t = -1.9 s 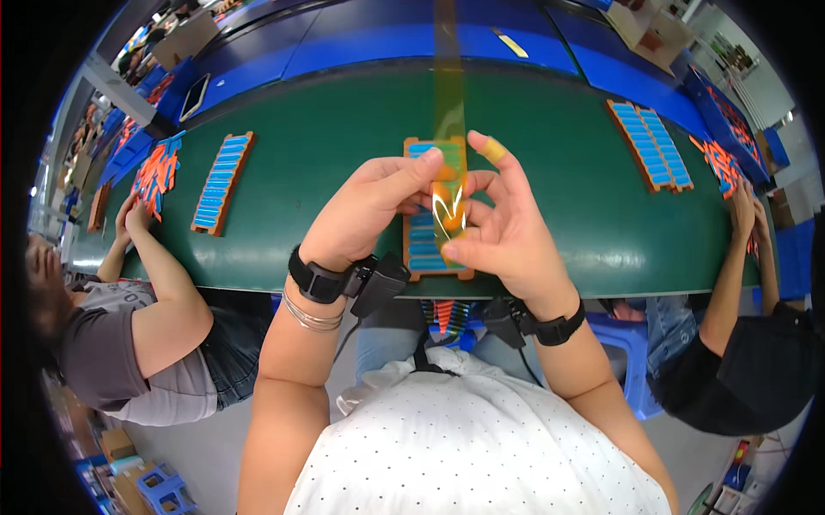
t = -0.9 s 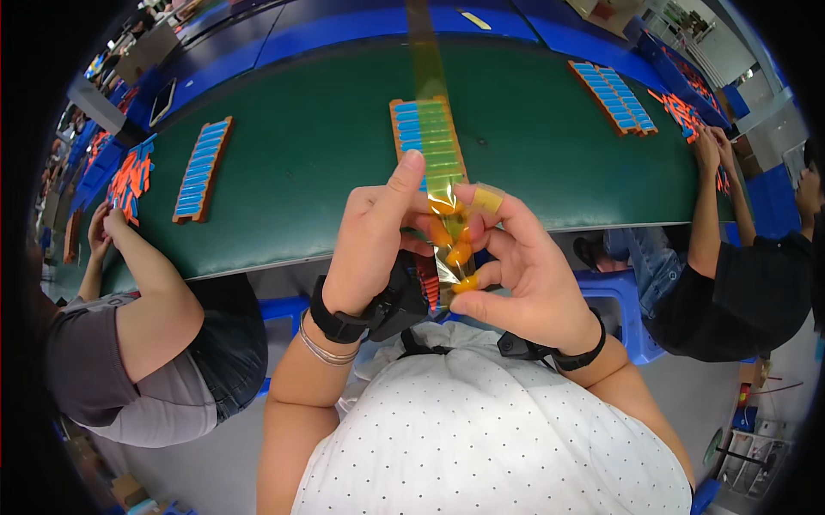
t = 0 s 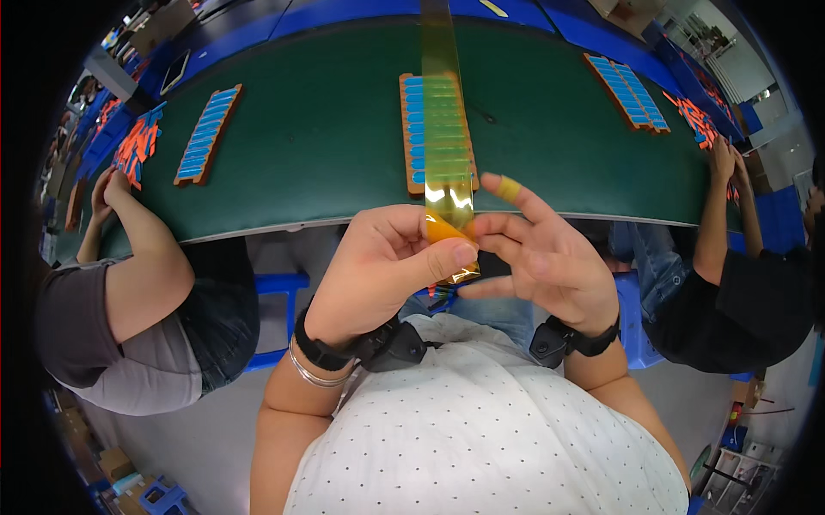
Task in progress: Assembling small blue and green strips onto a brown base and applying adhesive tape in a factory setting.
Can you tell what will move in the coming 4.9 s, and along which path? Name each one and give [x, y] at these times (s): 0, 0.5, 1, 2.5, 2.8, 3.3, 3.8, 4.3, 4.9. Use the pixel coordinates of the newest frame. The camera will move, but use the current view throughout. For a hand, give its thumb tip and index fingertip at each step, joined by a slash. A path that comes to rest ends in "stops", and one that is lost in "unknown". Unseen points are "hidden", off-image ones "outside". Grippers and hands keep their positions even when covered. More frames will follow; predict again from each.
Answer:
yellow translucent adhesive tape: [445, 142] [453, 138] [450, 136] [443, 115] [433, 97] [431, 96] [433, 96] [433, 100] [434, 108]
left hand: [472, 246]/[475, 245] [476, 246]/[480, 255] [468, 247]/[463, 256] unknown
right hand: [522, 259]/[494, 172] [472, 279]/[475, 279] [474, 280]/[488, 282] [458, 210]/[450, 199] [464, 210]/[454, 199] [454, 210]/[450, 202] [457, 205]/[452, 199] [454, 218]/[448, 199] [464, 182]/[457, 180]

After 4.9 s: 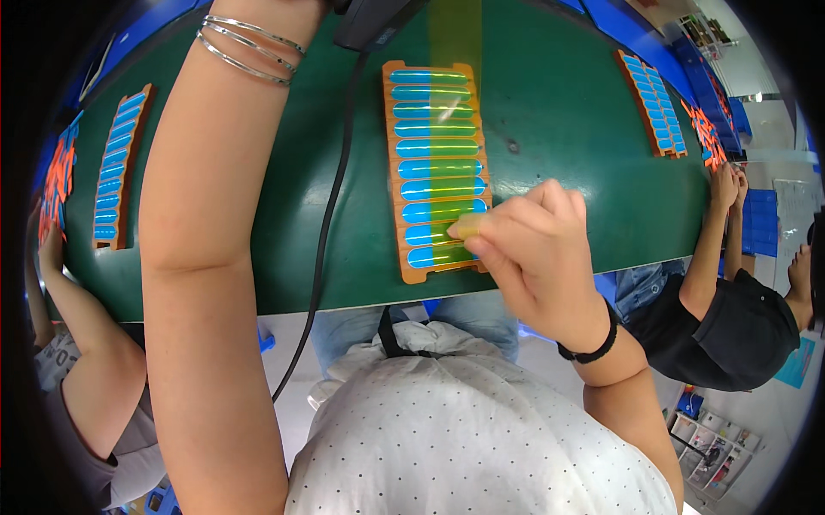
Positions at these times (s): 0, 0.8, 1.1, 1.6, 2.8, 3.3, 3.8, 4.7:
yellow translucent adhesive tape: [454, 135] [448, 128] [447, 131] [467, 117] [642, 68] [593, 210] [621, 220] [560, 92]
brown grooved base tray: [437, 170] [437, 170] [437, 170] [437, 170] [237, 156] [152, 244] stops
row of blue strips: [437, 169] [437, 169] [437, 169] [449, 143] [631, 236] [490, 348] [504, 345] [715, 351]
right hand: [480, 241]/[469, 235] [467, 148]/[461, 157] [456, 106]/[452, 120] [460, 47]/[447, 27] [637, 163]/[599, 101] [527, 409]/[515, 358] [519, 371]/[533, 294] [629, 139]/[668, 141]

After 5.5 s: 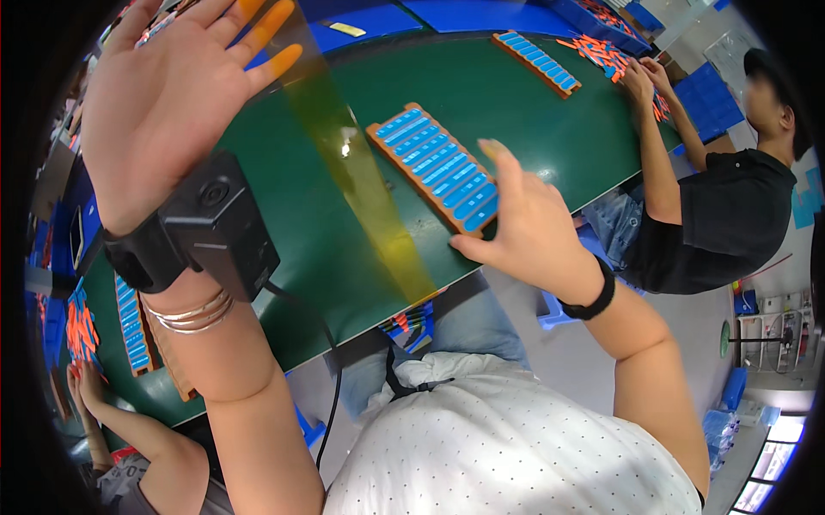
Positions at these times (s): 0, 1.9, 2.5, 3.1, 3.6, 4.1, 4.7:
yellow translucent adhesive tape: [355, 174] [350, 225] [349, 232] [339, 242] [346, 223] [354, 220] [322, 208]
brown grooved base tray: [437, 169] [348, 242] [348, 242] [348, 242] [348, 242] [348, 242] [435, 214]
row of blue strips: [438, 167] [348, 239] [348, 239] [348, 239] [348, 239] [348, 239] [291, 254]
left hand: [148, 15]/outside [272, 4]/[281, 34] [296, 12]/[277, 40] [266, 29]/[235, 58] unknown
right hand: [467, 237]/[490, 146] [429, 308]/[395, 298] [428, 307]/[394, 298] [410, 297]/[394, 289] [371, 236]/[375, 253] [319, 157]/[331, 169] [425, 208]/[396, 160]

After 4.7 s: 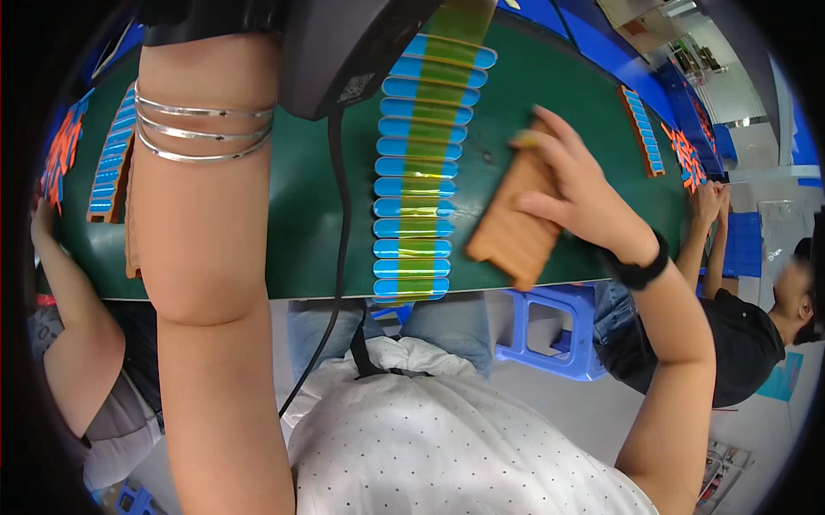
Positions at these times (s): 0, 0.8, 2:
yellow translucent adhesive tape: [429, 135] [449, 159] hidden
brown grooved base tray: [526, 212] [648, 234] [648, 234]
row of blue strips: [419, 161] [402, 235] hidden
right hand: [508, 200]/[509, 139] [466, 167]/[459, 136] [635, 166]/[662, 130]

